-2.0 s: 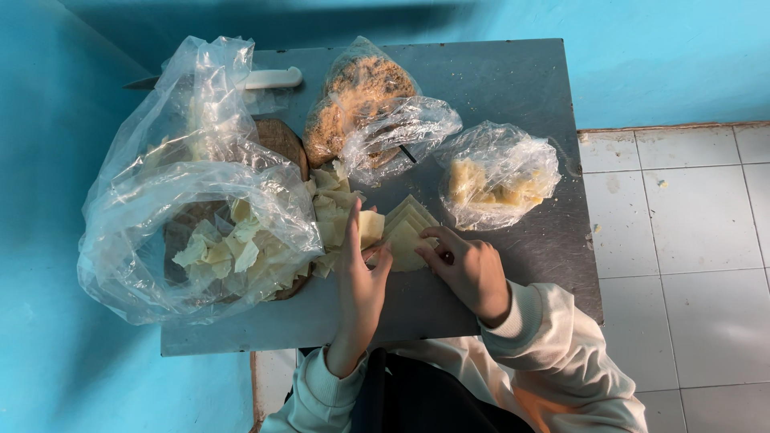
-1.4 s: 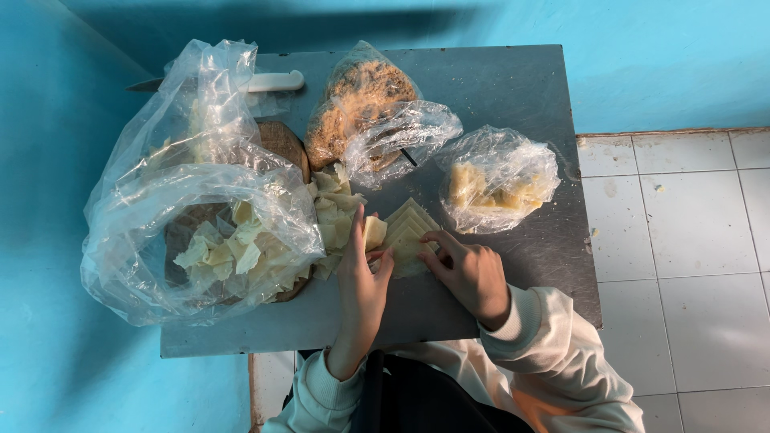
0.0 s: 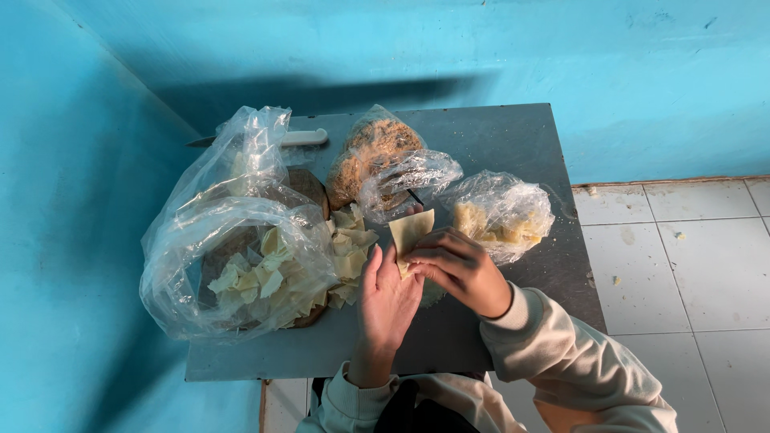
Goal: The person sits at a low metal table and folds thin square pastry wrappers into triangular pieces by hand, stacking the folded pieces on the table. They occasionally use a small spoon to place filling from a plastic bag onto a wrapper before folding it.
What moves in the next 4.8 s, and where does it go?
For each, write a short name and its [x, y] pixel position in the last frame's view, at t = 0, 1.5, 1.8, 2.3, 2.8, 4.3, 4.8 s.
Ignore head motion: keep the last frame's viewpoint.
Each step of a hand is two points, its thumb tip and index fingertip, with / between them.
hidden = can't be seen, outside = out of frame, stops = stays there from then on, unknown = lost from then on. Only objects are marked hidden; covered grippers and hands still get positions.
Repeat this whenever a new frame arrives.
small stack of pale square pastry wrappers: [411, 236] [426, 256] [433, 255] [410, 265] [405, 265] [380, 277] [380, 275]
thin pale pastry wrapper: hidden [443, 223] [469, 201] [423, 233] [418, 244] [415, 294] [415, 295]
left hand: [376, 247]/[413, 217] [422, 264]/[407, 217] [422, 258]/[438, 233] [396, 249]/[416, 238] [396, 255]/[414, 242] [402, 293]/[384, 301] [402, 290]/[385, 299]
right hand: [417, 273]/[413, 258] [461, 201]/[454, 198] [491, 182]/[482, 179] [426, 257]/[427, 237] [432, 235]/[431, 221] [427, 289]/[433, 275] [426, 289]/[431, 272]

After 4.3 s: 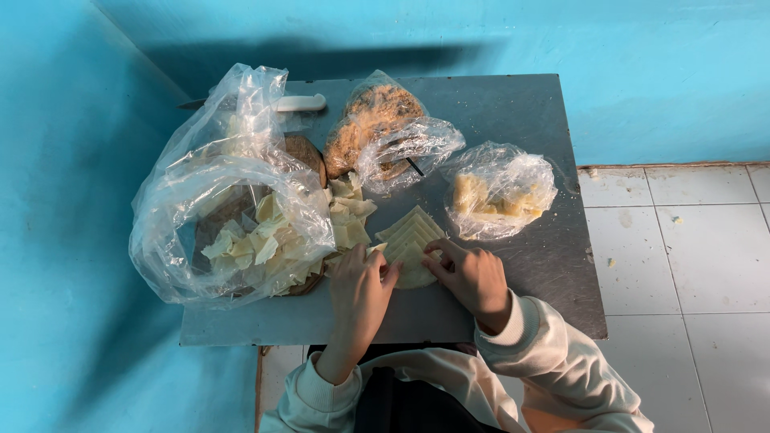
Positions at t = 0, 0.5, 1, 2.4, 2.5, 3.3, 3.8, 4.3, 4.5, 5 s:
small stack of pale square pastry wrappers: [377, 249] [377, 247] [348, 286] [216, 247] stops
left hand: [399, 264]/[380, 271] [399, 261]/[381, 269] [333, 287]/[349, 270] [397, 326]/[420, 315] [403, 334]/[424, 322] [442, 368]/[456, 361] [442, 369]/[450, 364] [443, 366]/[451, 359] [430, 346]/[448, 325] [436, 326]/[413, 269]
right hand: [424, 260]/[430, 247] [423, 261]/[429, 245] [425, 262]/[431, 254] [470, 235]/[479, 186] [466, 234]/[480, 186] [478, 230]/[482, 192] [483, 224]/[491, 200] [499, 228]/[507, 196] [501, 240]/[491, 211] [443, 260]/[414, 238]

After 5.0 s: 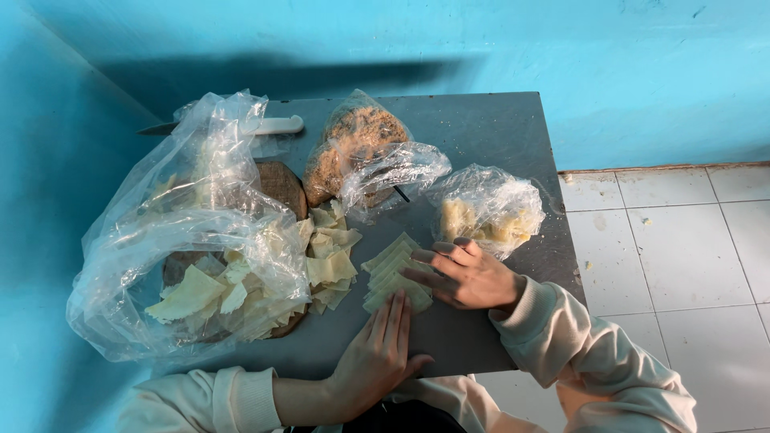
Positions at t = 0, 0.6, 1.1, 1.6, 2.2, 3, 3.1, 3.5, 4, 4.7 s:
right hand: [433, 288]/[402, 269] [436, 277]/[402, 262] [439, 266]/[404, 254] [437, 269]/[410, 249] [432, 273]/[402, 257] [481, 244]/[464, 216] [506, 234]/[493, 213] [474, 254]/[478, 227] [476, 250]/[477, 229] [492, 242]/[486, 230]

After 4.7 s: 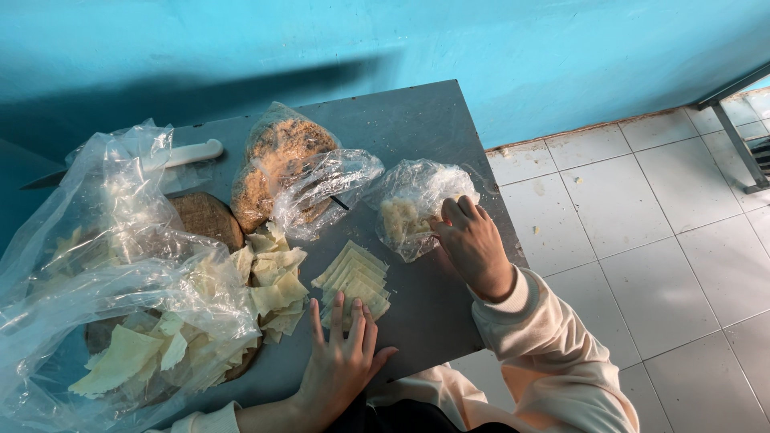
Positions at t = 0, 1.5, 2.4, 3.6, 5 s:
right hand: [440, 234]/[432, 223] [389, 265]/[351, 253] [397, 258]/[363, 234] [393, 261]/[350, 255] [443, 239]/[438, 230]

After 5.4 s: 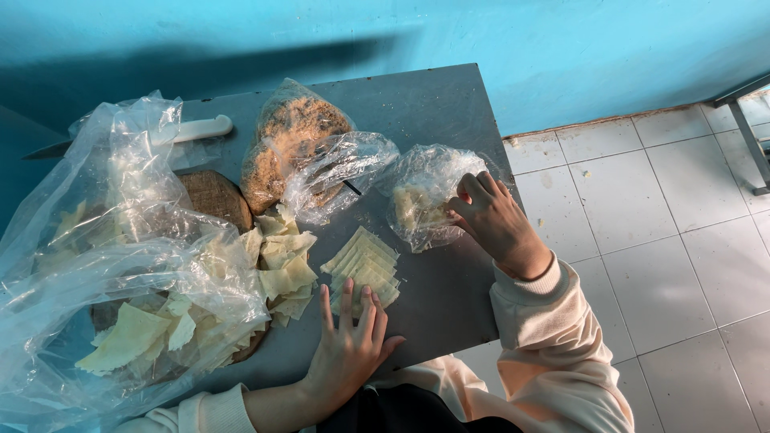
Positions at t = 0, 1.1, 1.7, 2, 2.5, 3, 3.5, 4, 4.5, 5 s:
small black spoon: [351, 186] [351, 186] [351, 186] [351, 186] [351, 186] [351, 186] [351, 186] [337, 180] [330, 177] [324, 174]
left hand: [400, 339]/[372, 298] [404, 339]/[376, 301] [404, 339]/[376, 300] [404, 340]/[376, 301] [404, 339]/[375, 302] [405, 340]/[374, 300] [407, 339]/[378, 299] [407, 339]/[383, 298] [418, 383]/[416, 362] [413, 379]/[415, 365]
right hand: [452, 220]/[453, 208] [371, 270]/[353, 226] [378, 263]/[365, 217] [386, 278]/[368, 241] [402, 287]/[376, 271] [403, 259]/[400, 236] [351, 195]/[377, 191] [346, 186]/[347, 172] [315, 183]/[311, 170] [328, 168]/[322, 168]

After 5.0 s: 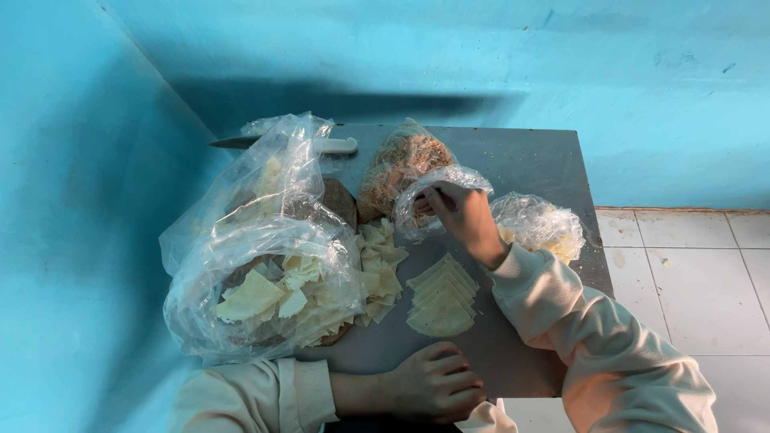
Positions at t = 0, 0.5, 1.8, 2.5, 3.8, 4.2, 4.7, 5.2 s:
small black spoon: [425, 197] [428, 199] [438, 194] [440, 191] [480, 225] [470, 297] [464, 308] [465, 311]
left hand: [471, 408]/[475, 394] [478, 409]/[477, 393] [481, 409]/[475, 395] [481, 409]/[475, 393] [448, 364]/[454, 345] [410, 325]/[402, 306] [415, 320]/[407, 305] [424, 318]/[419, 294]
right hand: [429, 193]/[423, 192] [433, 187]/[420, 195] [446, 185]/[435, 189] [449, 182]/[438, 186] [517, 215]/[502, 220] [502, 285]/[488, 288] [497, 305]/[483, 303] [499, 311]/[487, 306]

